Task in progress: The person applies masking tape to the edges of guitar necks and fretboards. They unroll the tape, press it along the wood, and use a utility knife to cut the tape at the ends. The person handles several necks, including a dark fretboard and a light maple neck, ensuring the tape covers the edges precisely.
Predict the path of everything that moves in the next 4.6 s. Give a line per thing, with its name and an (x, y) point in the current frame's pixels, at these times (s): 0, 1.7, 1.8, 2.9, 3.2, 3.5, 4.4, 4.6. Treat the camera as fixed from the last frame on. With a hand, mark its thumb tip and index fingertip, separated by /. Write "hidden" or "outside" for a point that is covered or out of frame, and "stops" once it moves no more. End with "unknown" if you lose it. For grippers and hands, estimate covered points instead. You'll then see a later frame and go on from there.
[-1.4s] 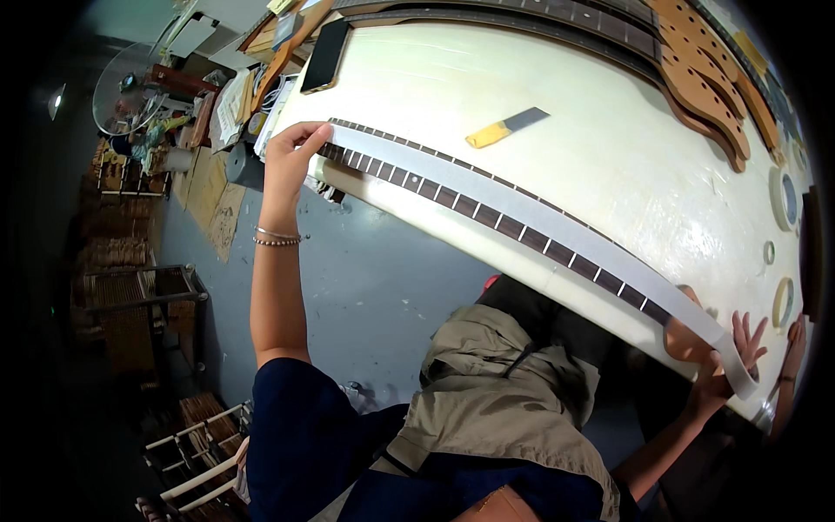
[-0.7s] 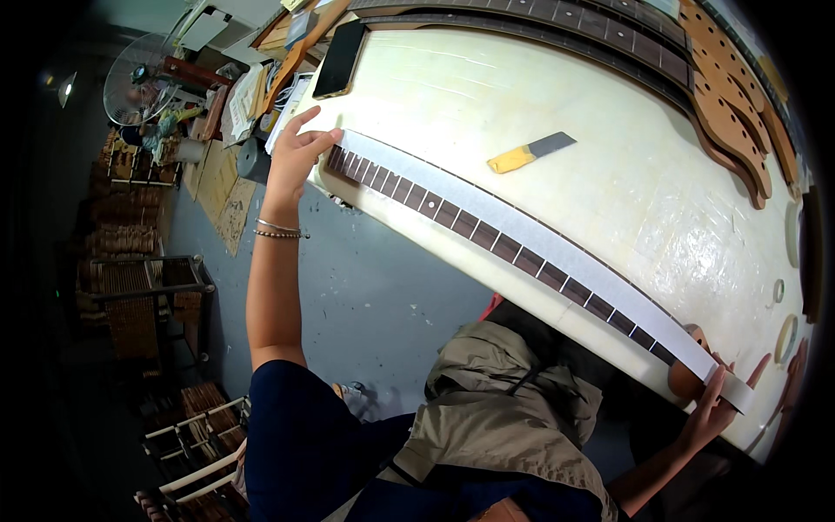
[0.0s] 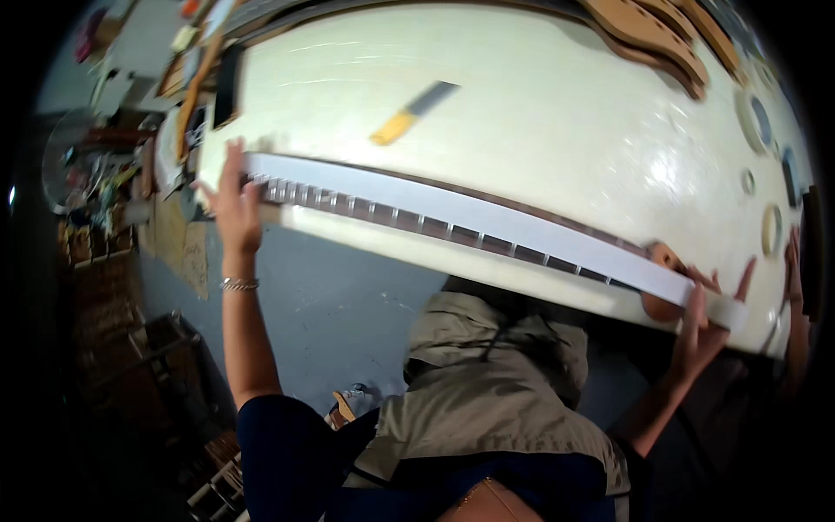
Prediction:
wide masking tape roll: (722, 311) (706, 304) (706, 303) (645, 377) (704, 330) (686, 339) (713, 309) (714, 307)
blade knife with yellow handle: (414, 112) (386, 97) (386, 100) (598, 256) (546, 121) (502, 96) stops
left hand: (252, 179)/(240, 145) (391, 104)/(376, 85) (388, 110)/(374, 95) (623, 280)/(623, 231) (613, 182)/(603, 109) (636, 328)/(631, 307) (243, 164)/(243, 165) (243, 167)/(242, 166)
right hand: (698, 288)/(738, 261) (666, 266)/(693, 246) (664, 266)/(690, 246) (600, 339)/(615, 331) (671, 312)/(711, 310) (647, 344)/(695, 335) (697, 279)/(742, 256) (697, 277)/(745, 255)

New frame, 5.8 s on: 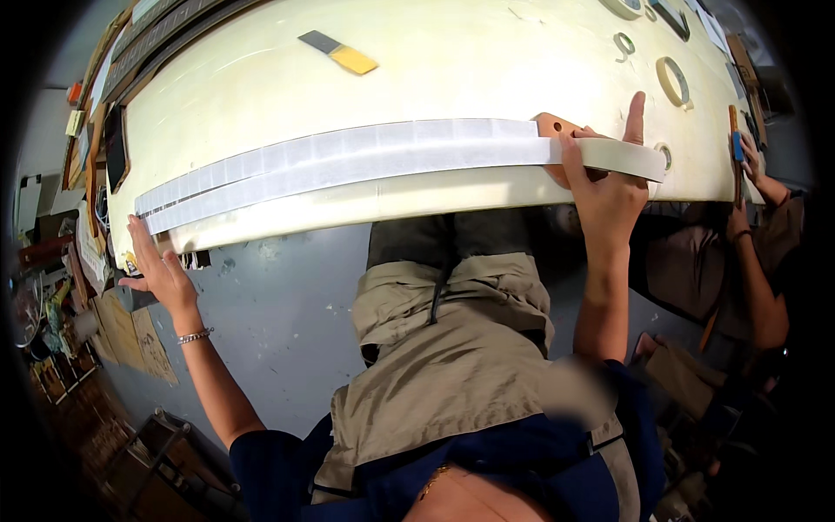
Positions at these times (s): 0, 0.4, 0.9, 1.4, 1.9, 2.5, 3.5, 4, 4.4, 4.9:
wide masking tape roll: (621, 159) (613, 163) (623, 152) (625, 157) (621, 150) (607, 267) (612, 160) (607, 143) (600, 144) (588, 139)
blade knife with yellow handle: (338, 52) (338, 52) (338, 52) (348, 22) (508, 170) (500, 170) (360, 53) stops
left hand: (165, 248)/(135, 217) (219, 240)/(183, 191) (429, 107)/(406, 84) (353, 35)/(339, 35) (518, 174)/(500, 122) (516, 170)/(495, 123) (143, 233)/(144, 234) (144, 217)/(129, 210) (145, 222)/(125, 216) (167, 242)/(138, 208)
right hand: (568, 137)/(635, 98) (562, 141)/(613, 96) (566, 159)/(596, 109) (569, 182)/(584, 113) (573, 187)/(568, 105) (532, 267)/(548, 261) (586, 153)/(611, 87) (567, 132)/(572, 103) (558, 126)/(607, 75) (536, 125)/(549, 95)

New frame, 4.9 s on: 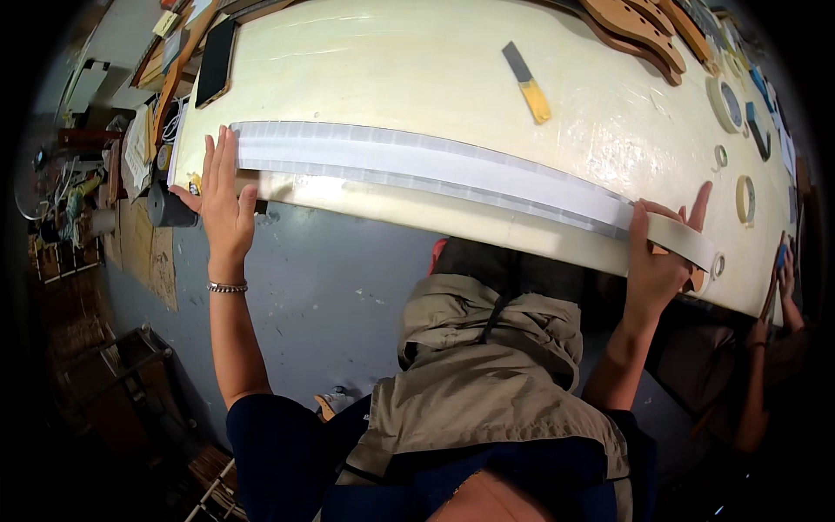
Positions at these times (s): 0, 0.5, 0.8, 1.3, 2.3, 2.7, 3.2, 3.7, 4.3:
wooden guitar neck with dark fretboard: (470, 170) (470, 170) (470, 170) (470, 170) (470, 170) (498, 174) (451, 181) (394, 187) (403, 141)
wide masking tape roll: (680, 240) (665, 234) (656, 225) (652, 222) (686, 109) (682, 117) stops
blade knife with yellow handle: (527, 82) (527, 82) (513, 106) (481, 160) (358, 53) stops
left hand: (256, 182)/(229, 133) (559, 235)/(566, 172) (529, 80)/(507, 65) (495, 165)/(473, 118) (416, 59)/(368, 0) (496, 177)/(509, 101) (216, 210)/(237, 186) (175, 211)/(230, 135) unknown
right hand: (643, 210)/(661, 189) (628, 206)/(656, 167) (622, 203)/(648, 165) (616, 208)/(638, 169) (682, 132)/(698, 113) (623, 250)/(659, 201) (624, 288)/(673, 260) (567, 336)/(572, 298) (544, 324)/(543, 295)

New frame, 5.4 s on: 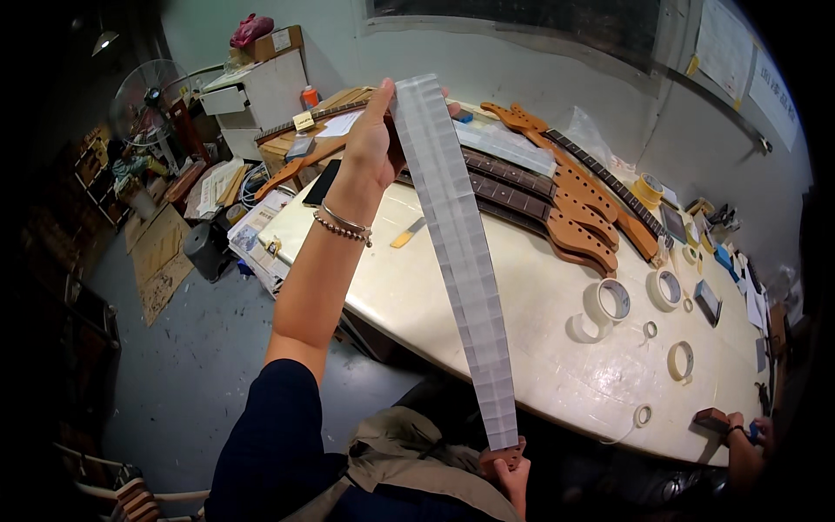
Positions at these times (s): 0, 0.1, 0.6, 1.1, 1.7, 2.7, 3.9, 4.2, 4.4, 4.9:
wooden guitar neck with dark fretboard: (470, 281) (462, 278) (450, 265) (410, 356) (455, 356) (483, 357) (512, 381) (522, 369) stops
small narrow tape roll with green core: (650, 330) (650, 330) (650, 330) (650, 330) (650, 330) (650, 330) (568, 368) (594, 386) (602, 380) (617, 382)
left hand: (384, 79)/(438, 91) (378, 86)/(431, 94) (443, 330)/(472, 296) (350, 319)/(406, 311) (470, 369)/(495, 329) (525, 340)/(530, 328) (522, 381)/(517, 372) (522, 389)/(510, 382) (528, 382)/(515, 350) (546, 336)/(539, 277)
right hand: (497, 460)/(495, 453) (493, 460)/(494, 452) (465, 435)/(470, 430) (493, 436)/(529, 431) (447, 420)/(474, 385) (459, 437)/(474, 430) (569, 378)/(551, 366) (545, 380)/(600, 352) (542, 382)/(623, 356) (552, 374)/(638, 358)

